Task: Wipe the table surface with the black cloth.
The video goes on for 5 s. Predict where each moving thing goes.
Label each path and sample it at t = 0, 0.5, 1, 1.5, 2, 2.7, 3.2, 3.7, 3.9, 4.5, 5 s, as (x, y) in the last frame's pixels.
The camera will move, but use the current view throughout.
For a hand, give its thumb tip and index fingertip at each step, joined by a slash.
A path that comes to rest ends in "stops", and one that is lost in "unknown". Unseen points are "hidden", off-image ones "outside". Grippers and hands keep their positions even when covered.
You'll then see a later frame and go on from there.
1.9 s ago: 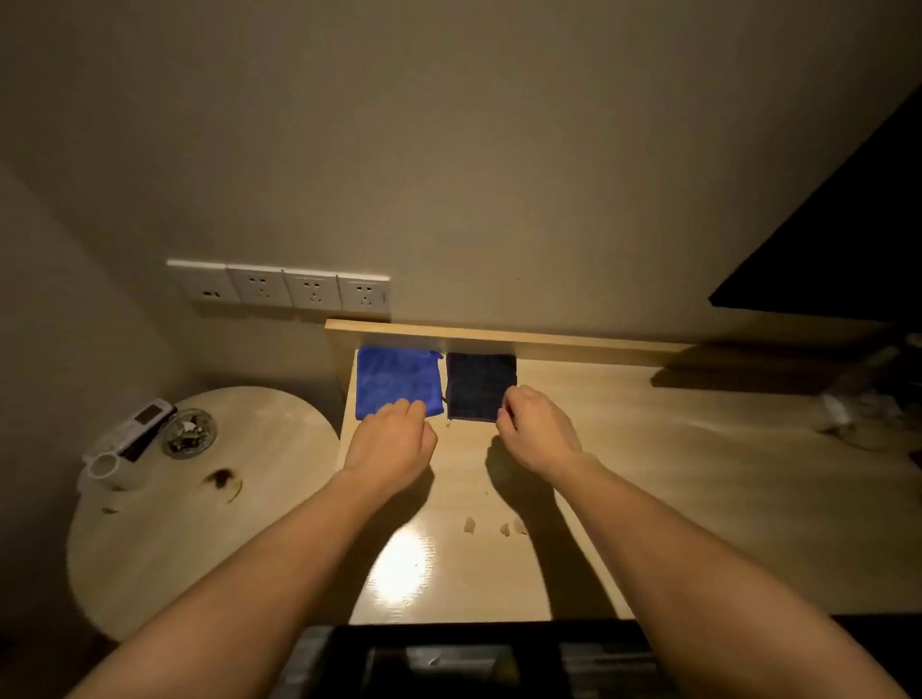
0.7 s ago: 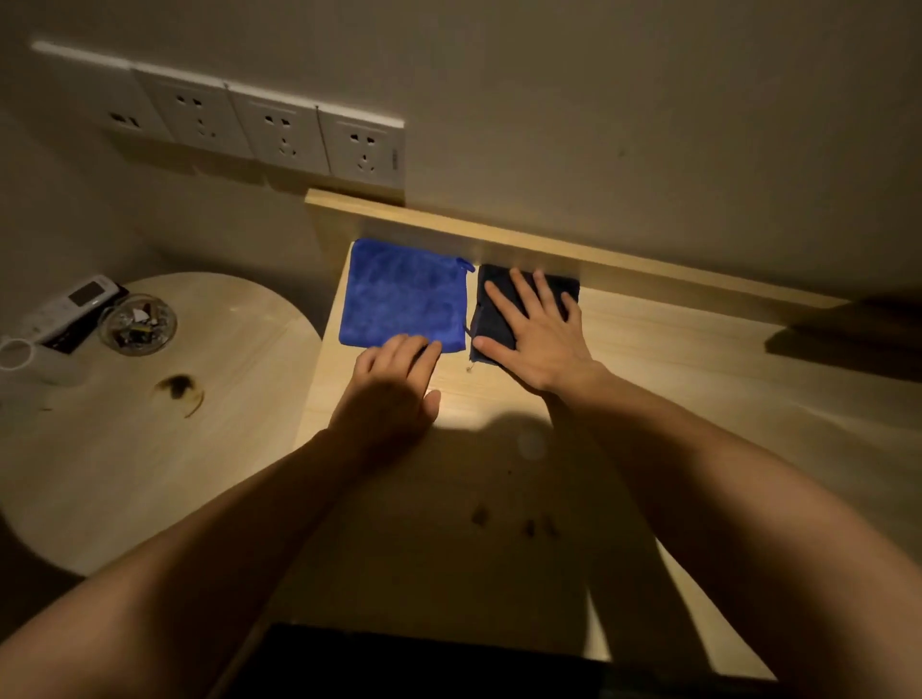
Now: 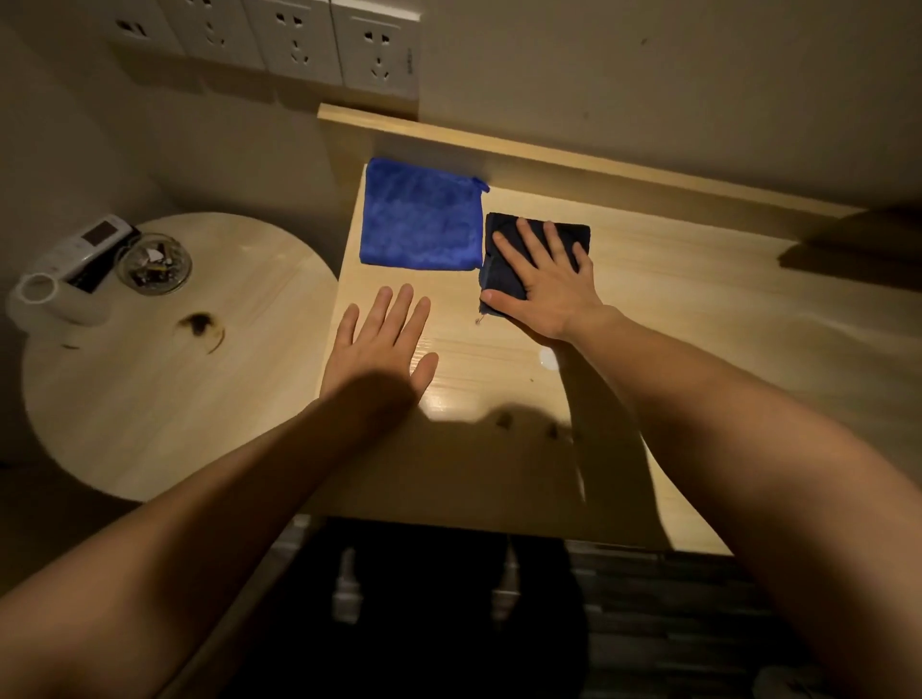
black cloth: (534, 264) (531, 289) (512, 347) (499, 426) (504, 508) (657, 299) (592, 243) (593, 330) (594, 375) (583, 536) (743, 439)
left hand: (435, 349)/(421, 296) (434, 350)/(419, 294) (433, 351)/(418, 295) (433, 349)/(417, 295) (485, 360)/(468, 310) (510, 364)/(489, 311) (508, 361)/(487, 309) (510, 363)/(490, 311) (509, 365)/(489, 313) (507, 367)/(494, 317) (582, 396)/(572, 341)
right hand: (486, 290)/(501, 233) (484, 308)/(494, 254) (461, 370)/(474, 307) (449, 454)/(458, 383) (464, 552)/(452, 497) (689, 242)/(643, 254) (548, 251)/(552, 209) (547, 354)/(544, 300) (546, 401)/(542, 344) (552, 568)/(525, 506) (809, 400)/(726, 384)

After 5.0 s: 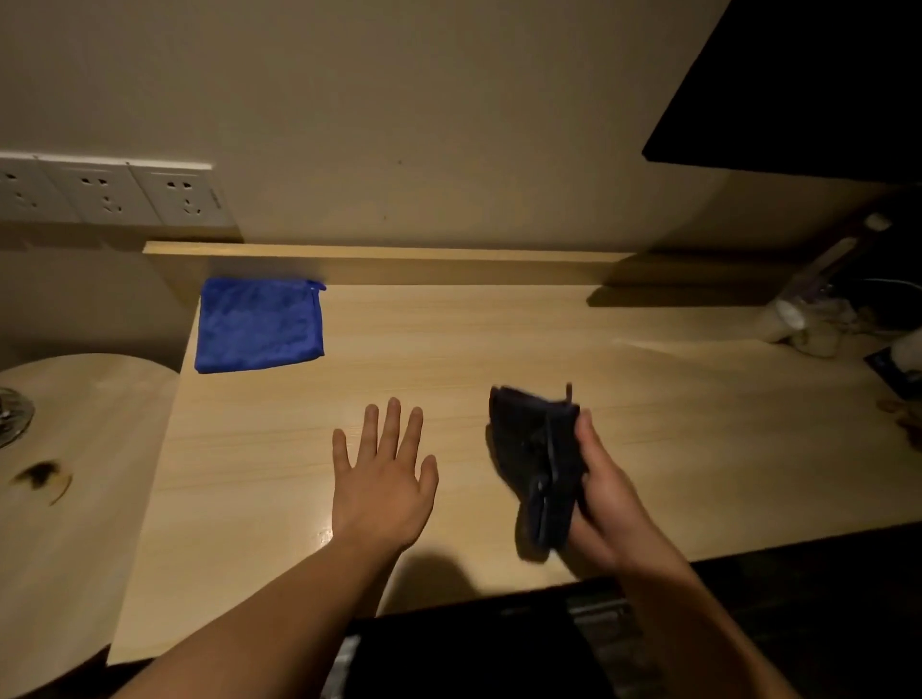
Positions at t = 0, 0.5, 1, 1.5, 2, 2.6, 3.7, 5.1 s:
black cloth: (539, 454) (487, 302) (497, 341) (517, 447) (542, 577) (593, 310) (584, 407) (602, 308)
left hand: (427, 452)/(411, 404) (425, 467)/(410, 416) (429, 450)/(414, 401) (429, 451)/(413, 404) (475, 451)/(468, 404) (520, 454)/(502, 404) stops
right hand: (578, 407)/(529, 410) (458, 321)/(455, 293) (473, 363)/(459, 339) (484, 475)/(469, 432) (526, 597)/(500, 564) (592, 289)/(575, 290) (543, 434)/(531, 390) (571, 313)/(567, 291)

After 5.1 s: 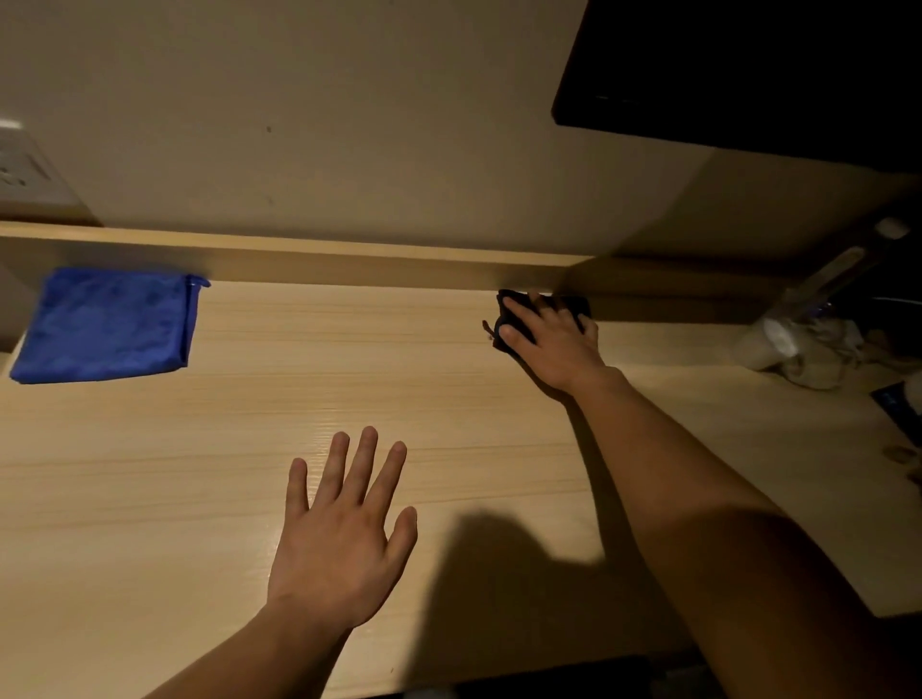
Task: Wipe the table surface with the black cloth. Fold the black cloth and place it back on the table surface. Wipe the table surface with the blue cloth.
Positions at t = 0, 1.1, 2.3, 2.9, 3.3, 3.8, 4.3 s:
black cloth: (539, 321) (568, 515) (119, 513) (218, 353) (264, 321) stops
blue cloth: (109, 324) (109, 324) (109, 324) (109, 324) (109, 324) (111, 321) (131, 324)
left hand: (409, 508)/(397, 445) (408, 506)/(394, 439) (84, 465)/(74, 469) (169, 313)/(175, 313) (207, 308)/(206, 297) (8, 452)/(9, 411) (22, 507)/(9, 446)
right hand: (505, 325)/(508, 298) (531, 544)/(524, 486) (102, 496)/(160, 471) (281, 319)/(276, 332) (312, 302)/(331, 295) (72, 312)/(88, 269) (19, 356)/(52, 287)

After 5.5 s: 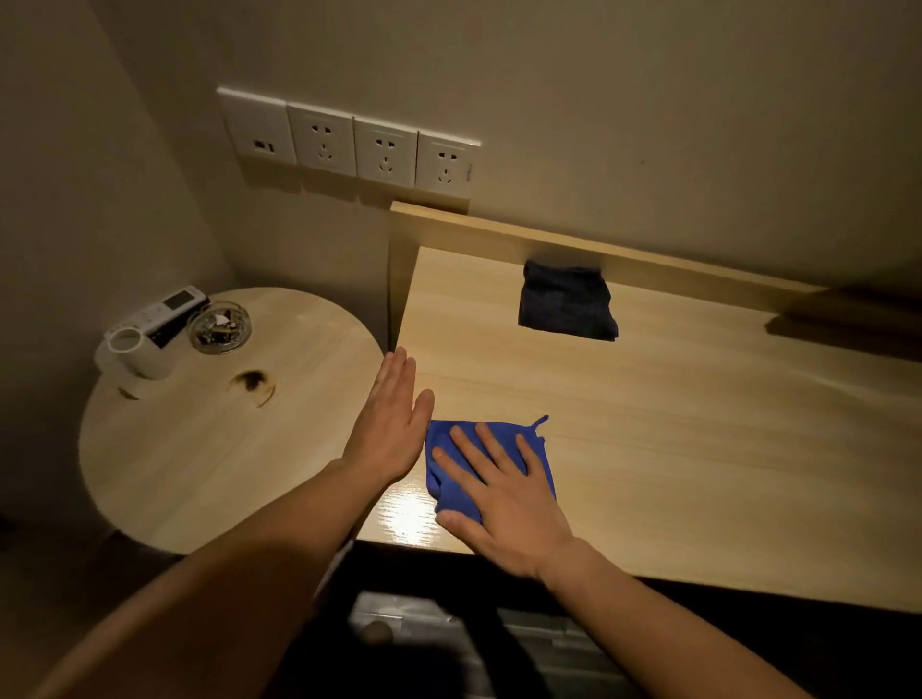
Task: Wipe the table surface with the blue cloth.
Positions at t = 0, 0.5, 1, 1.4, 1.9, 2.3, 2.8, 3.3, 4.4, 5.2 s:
blue cloth: (490, 470) (560, 472) (521, 352) (525, 437) (583, 572) (640, 356) (614, 379) (614, 511) (664, 312) (690, 483)
left hand: (423, 389)/(404, 354) (452, 396)/(433, 349) (452, 398)/(432, 354) (447, 399)/(432, 352) (541, 426)/(518, 378) (551, 428)/(525, 380) (550, 426)/(524, 379) (546, 424)/(523, 381) (614, 426)/(583, 379) (613, 427)/(579, 383)
right hand: (440, 511)/(439, 448) (590, 409)/(533, 419) (475, 371)/(484, 326) (477, 467)/(479, 411) (614, 556)/(559, 561) (639, 348)/(616, 348) (576, 399)/(572, 356) (582, 539)/(570, 489) (636, 319)/(632, 289) (666, 507)/(650, 458)

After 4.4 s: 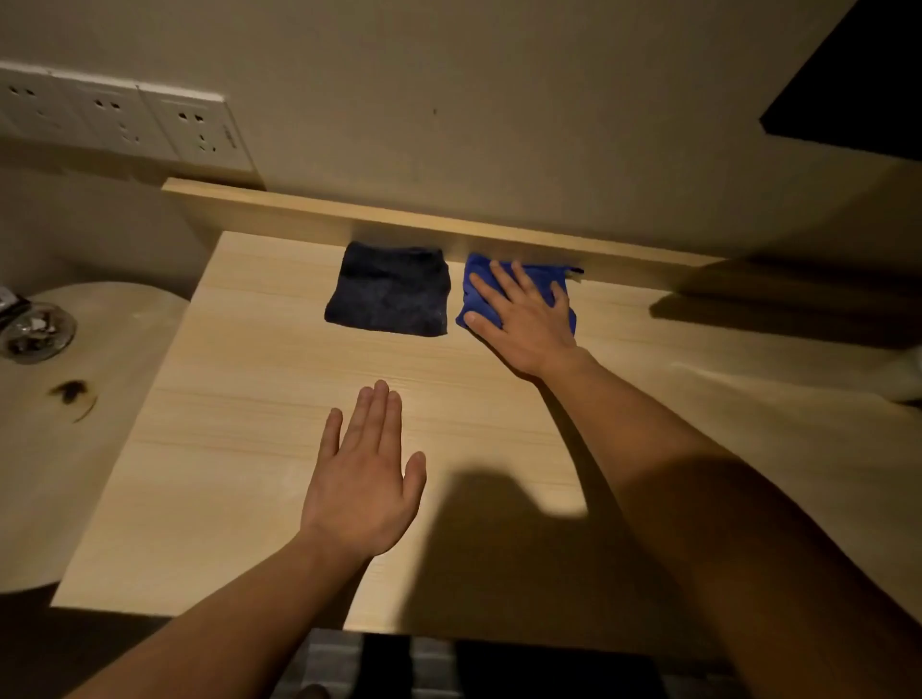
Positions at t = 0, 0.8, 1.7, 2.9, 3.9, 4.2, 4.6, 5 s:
blue cloth: (517, 298) (508, 520) (595, 316) (614, 549) (655, 325) (654, 325) (674, 390) (698, 549)
left hand: (416, 449)/(390, 391) (412, 451)/(387, 395) (491, 466)/(470, 406) (491, 463)/(467, 405) (580, 489)/(558, 426) stops
right hand: (471, 312)/(479, 272) (456, 551)/(454, 487) (556, 326)/(559, 303) (561, 581)/(549, 512) (631, 338)/(630, 305) (620, 343)/(622, 303) (640, 407)/(633, 366) (657, 582)/(633, 513)

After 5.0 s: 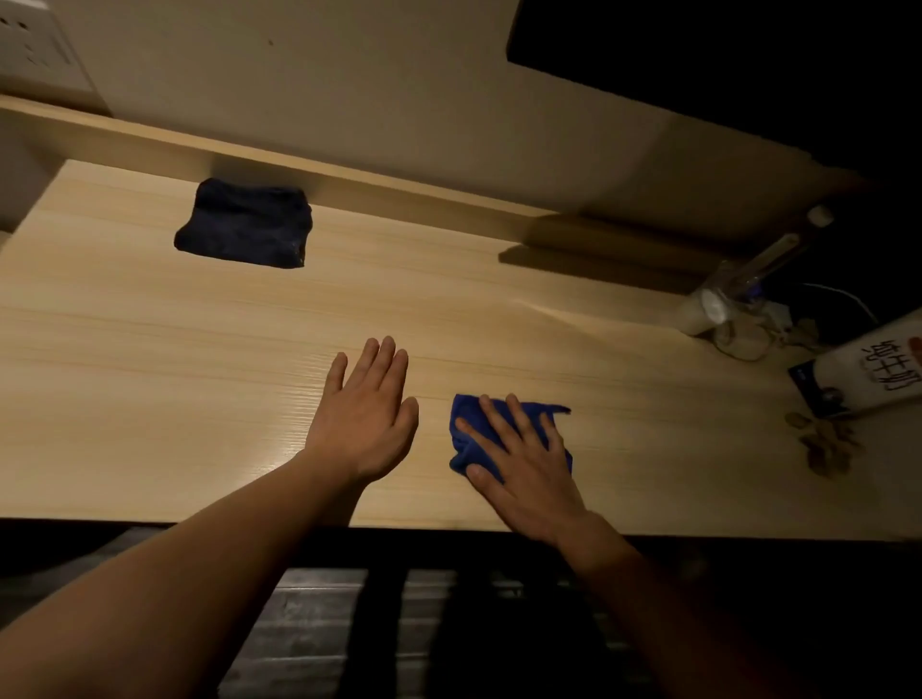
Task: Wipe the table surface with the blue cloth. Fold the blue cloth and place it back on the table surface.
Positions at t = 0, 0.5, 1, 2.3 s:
blue cloth: (509, 437) (372, 552) (76, 367) (107, 209)
left hand: (411, 391)/(401, 346) (339, 463)/(393, 498) outside/(18, 294) (96, 209)/(103, 179)
right hand: (471, 463)/(462, 415) (411, 468)/(342, 489) (131, 329)/(120, 343) (100, 213)/(151, 182)

